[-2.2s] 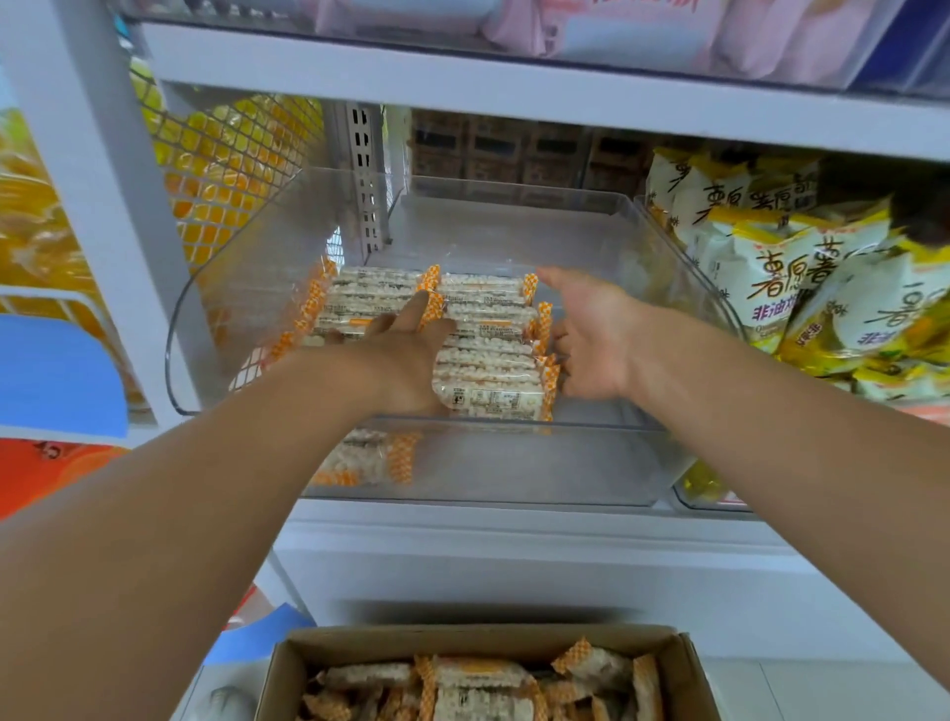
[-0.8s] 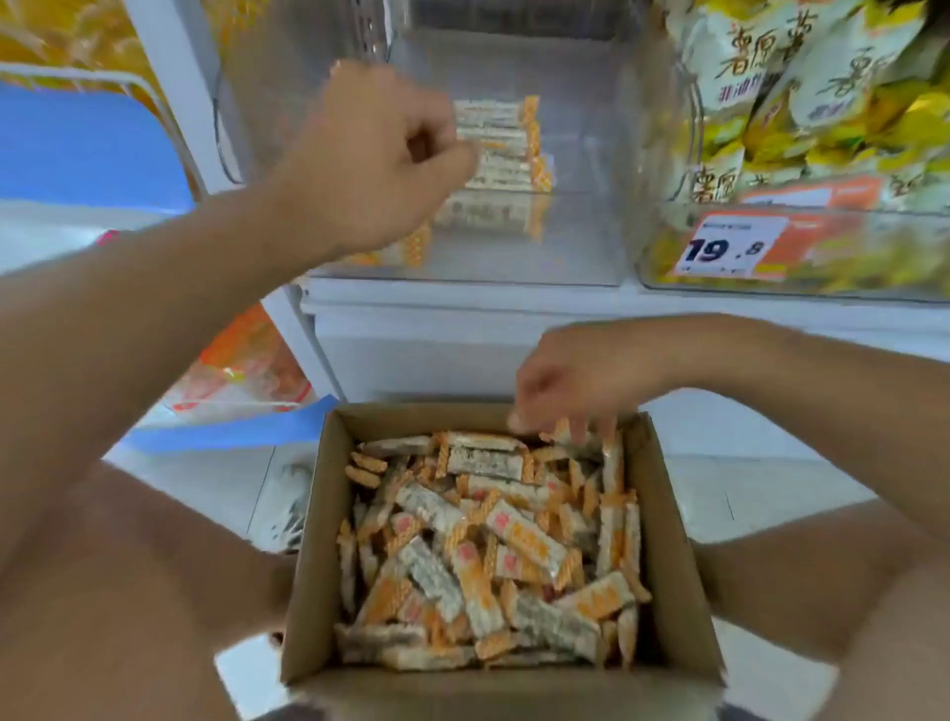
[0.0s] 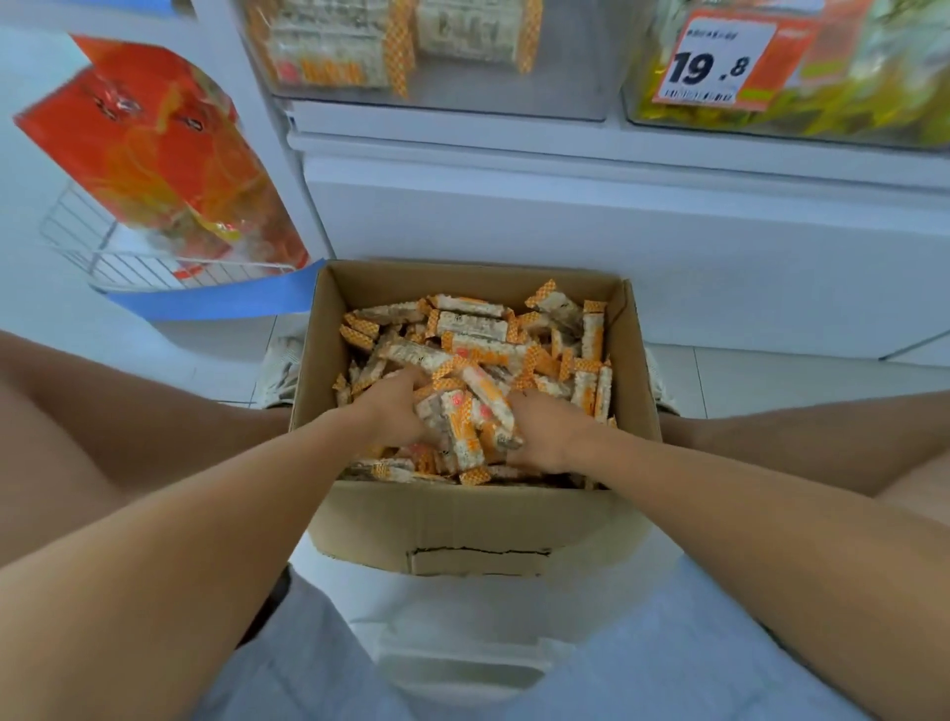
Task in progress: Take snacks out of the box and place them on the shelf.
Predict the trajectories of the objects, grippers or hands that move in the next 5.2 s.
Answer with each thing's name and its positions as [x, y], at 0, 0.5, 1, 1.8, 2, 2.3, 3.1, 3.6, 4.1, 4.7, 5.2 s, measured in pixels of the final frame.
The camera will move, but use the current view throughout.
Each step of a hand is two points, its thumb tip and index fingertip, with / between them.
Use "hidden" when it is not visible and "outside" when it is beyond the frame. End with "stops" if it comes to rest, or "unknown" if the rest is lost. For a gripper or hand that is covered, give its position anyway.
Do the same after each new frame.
bunch of orange-and-white wrapped snack bars: [468, 413] [488, 346] outside outside outside outside outside outside [477, 49] [481, 63] [480, 69]
left hand: [449, 438]/[426, 373] [444, 325]/[444, 328] outside outside outside outside outside outside [435, 29]/outside [439, 50]/[430, 17] [444, 0]/[444, 3]
right hand: [500, 460]/[512, 406] [508, 383]/[544, 370] outside/[535, 36] outside outside outside outside outside [473, 7]/[471, 10] [488, 29]/[521, 39] outside

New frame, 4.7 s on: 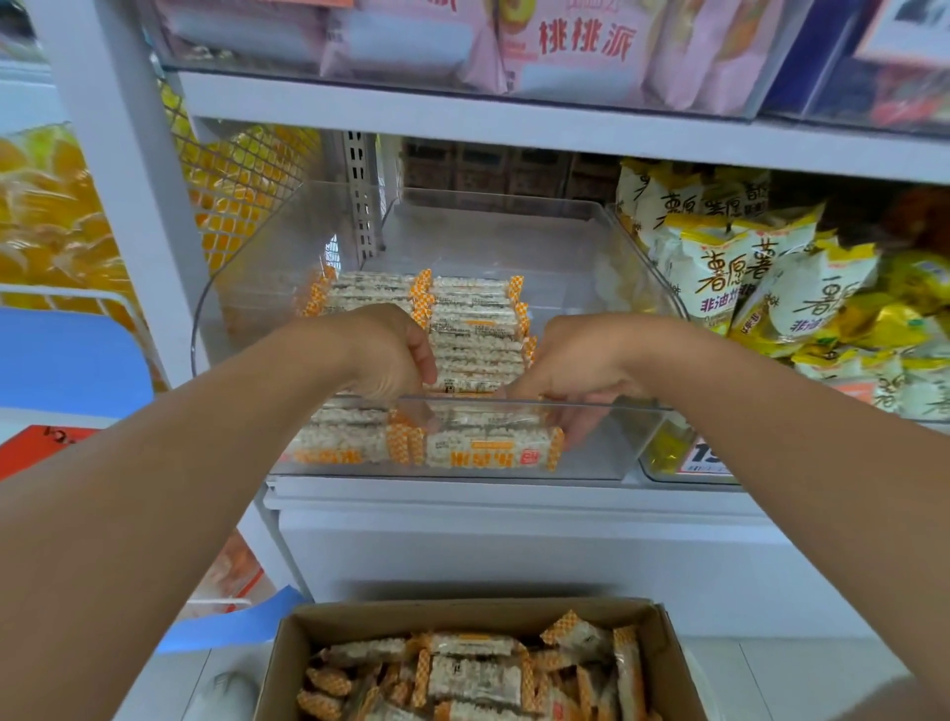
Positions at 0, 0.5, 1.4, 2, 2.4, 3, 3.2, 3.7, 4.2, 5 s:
bunch of orange-and-white wrapped snack bars: hidden hidden hidden hidden outside [506, 685] [537, 559] [519, 345] [498, 324] [489, 319]
left hand: [444, 426]/[432, 386] [448, 379]/[448, 378] outside outside outside [517, 607]/[494, 642] [536, 487]/[532, 496] [519, 284]/[495, 237] [494, 259]/[469, 239] [521, 242]/[494, 221]
right hand: [495, 411]/[527, 407] [498, 321]/[492, 362] outside/[657, 720] outside outside outside/[493, 691] [532, 584]/[504, 537] [535, 297]/[484, 319] [500, 288]/[489, 292] [480, 281]/[513, 252]

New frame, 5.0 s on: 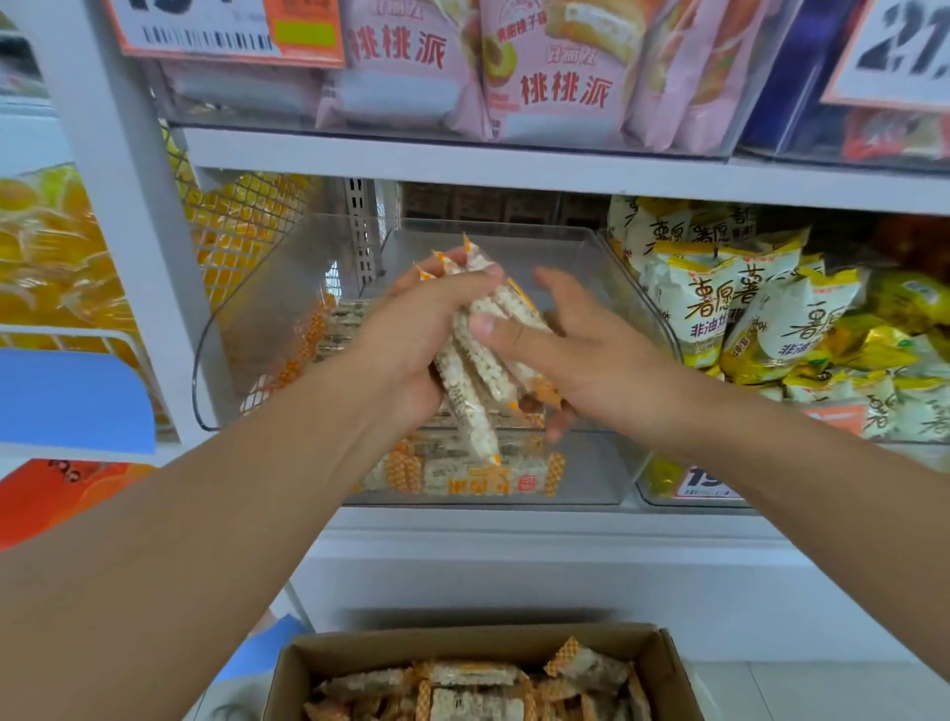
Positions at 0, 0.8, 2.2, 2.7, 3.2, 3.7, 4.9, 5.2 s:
bunch of orange-and-white wrapped snack bars: [482, 349] [478, 330] [552, 357] [552, 365] [546, 334] stops
left hand: [512, 275]/[486, 254] [487, 283]/[469, 283] [469, 408]/[471, 361] [470, 408]/[472, 360] [455, 341]/[456, 335] outside outside outside
right hand: [470, 318]/[505, 283] [444, 365]/[476, 291] [539, 337]/[547, 337] [502, 322]/[534, 304] [569, 298]/[557, 329] outside outside [568, 688]/[531, 712]

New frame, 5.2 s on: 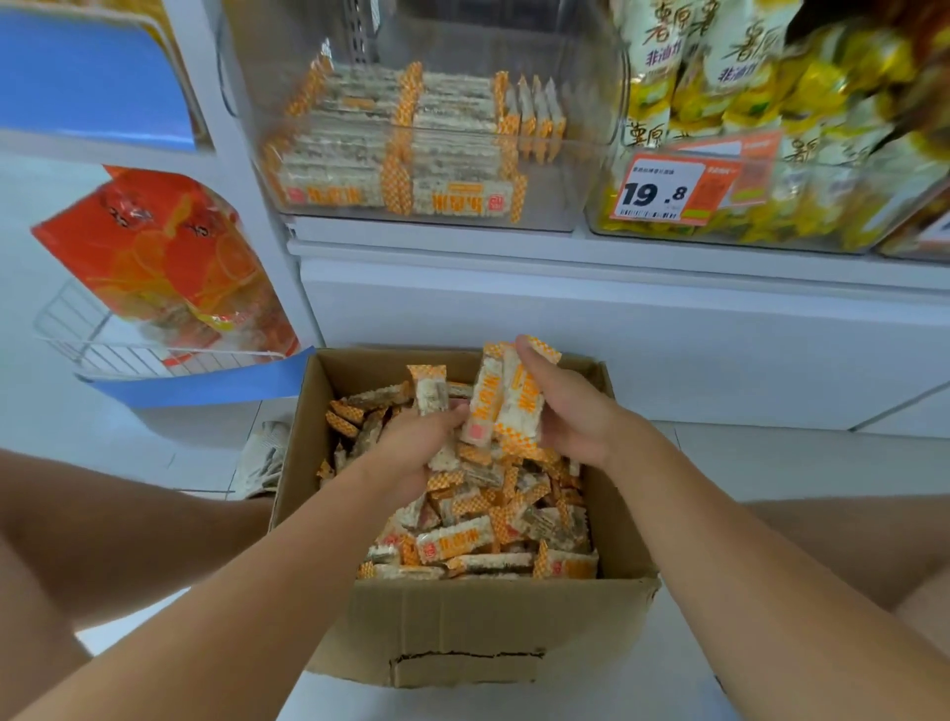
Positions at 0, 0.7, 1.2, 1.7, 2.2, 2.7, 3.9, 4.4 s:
bunch of orange-and-white wrapped snack bars: [490, 404] [502, 219] [500, 48] [510, 55] [540, 145] [551, 181] [546, 186] [541, 181]
left hand: [474, 396]/[455, 409] [475, 89]/[537, 155] outside outside/[526, 11] [472, 158]/[485, 139] [468, 166]/[474, 144] [453, 138]/[459, 130] [461, 100]/[436, 138]
right hand: [514, 345]/[490, 375] [502, 90]/[449, 145] outside outside/[460, 15] [515, 106]/[526, 63] [534, 131]/[538, 108] [451, 114]/[485, 119] [484, 119]/[535, 153]

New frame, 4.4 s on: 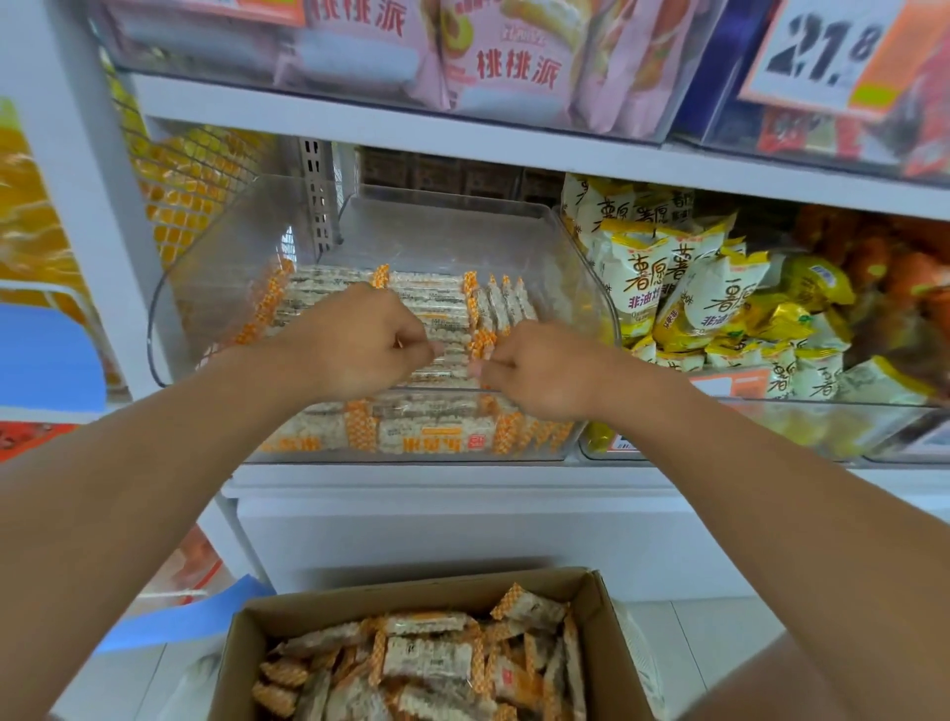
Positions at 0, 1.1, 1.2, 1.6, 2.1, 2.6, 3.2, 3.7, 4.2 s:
bunch of orange-and-white wrapped snack bars: hidden [418, 720] outside [431, 710] [431, 415] [448, 316] [437, 292] [320, 257] [310, 257]
left hand: [439, 339]/[411, 372] [426, 714]/[350, 703] [405, 715]/[345, 703] [403, 713]/[412, 701] [476, 455]/[487, 420] [424, 241]/[442, 259] [374, 250]/[373, 285] [316, 348]/[283, 371] [330, 348]/[301, 360]
right hand: [465, 358]/[524, 395] outside/[457, 658] outside/[455, 668] [442, 701]/outside [445, 479]/[448, 465] [478, 368]/[469, 283] [435, 304]/[458, 272] [311, 280]/[338, 234] [316, 272]/[312, 241]

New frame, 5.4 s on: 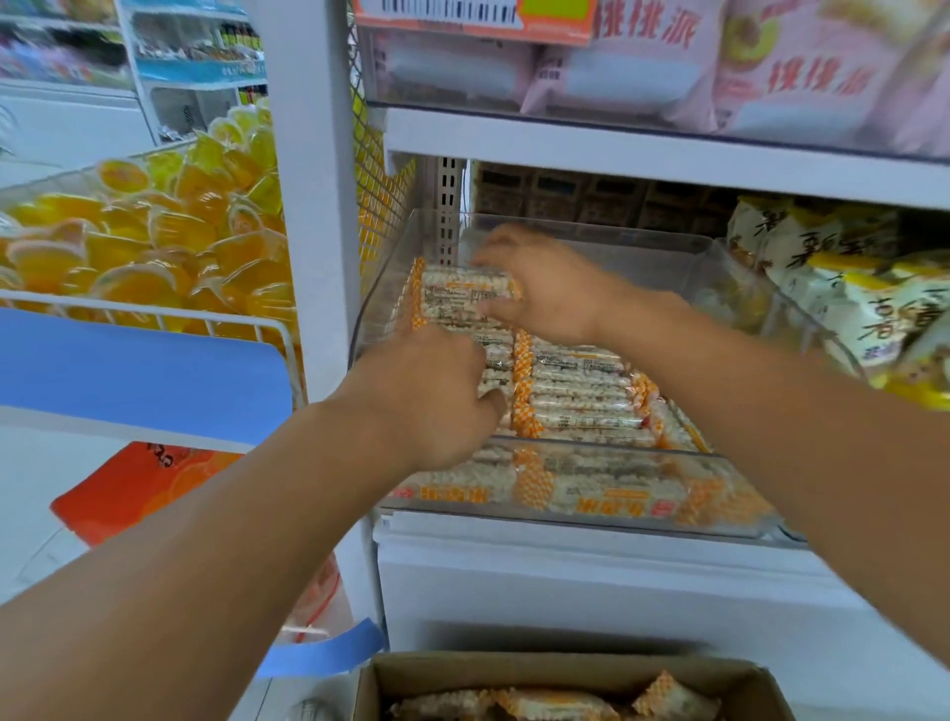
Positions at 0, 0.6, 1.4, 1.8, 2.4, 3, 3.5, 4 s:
bunch of orange-and-white wrapped snack bars: hidden hidden outside outside [795, 378] [664, 321] [666, 356] [546, 317]
left hand: [512, 379]/[478, 385] outside outside outside [767, 427]/[702, 372] [564, 284]/[589, 297] [674, 379]/[630, 314] [504, 350]/[464, 381]
right hand: [472, 303]/[467, 252] outside outside outside/[777, 720] [777, 289]/[731, 318] [693, 325]/[653, 301] [675, 395]/[641, 304] [552, 356]/[555, 296]

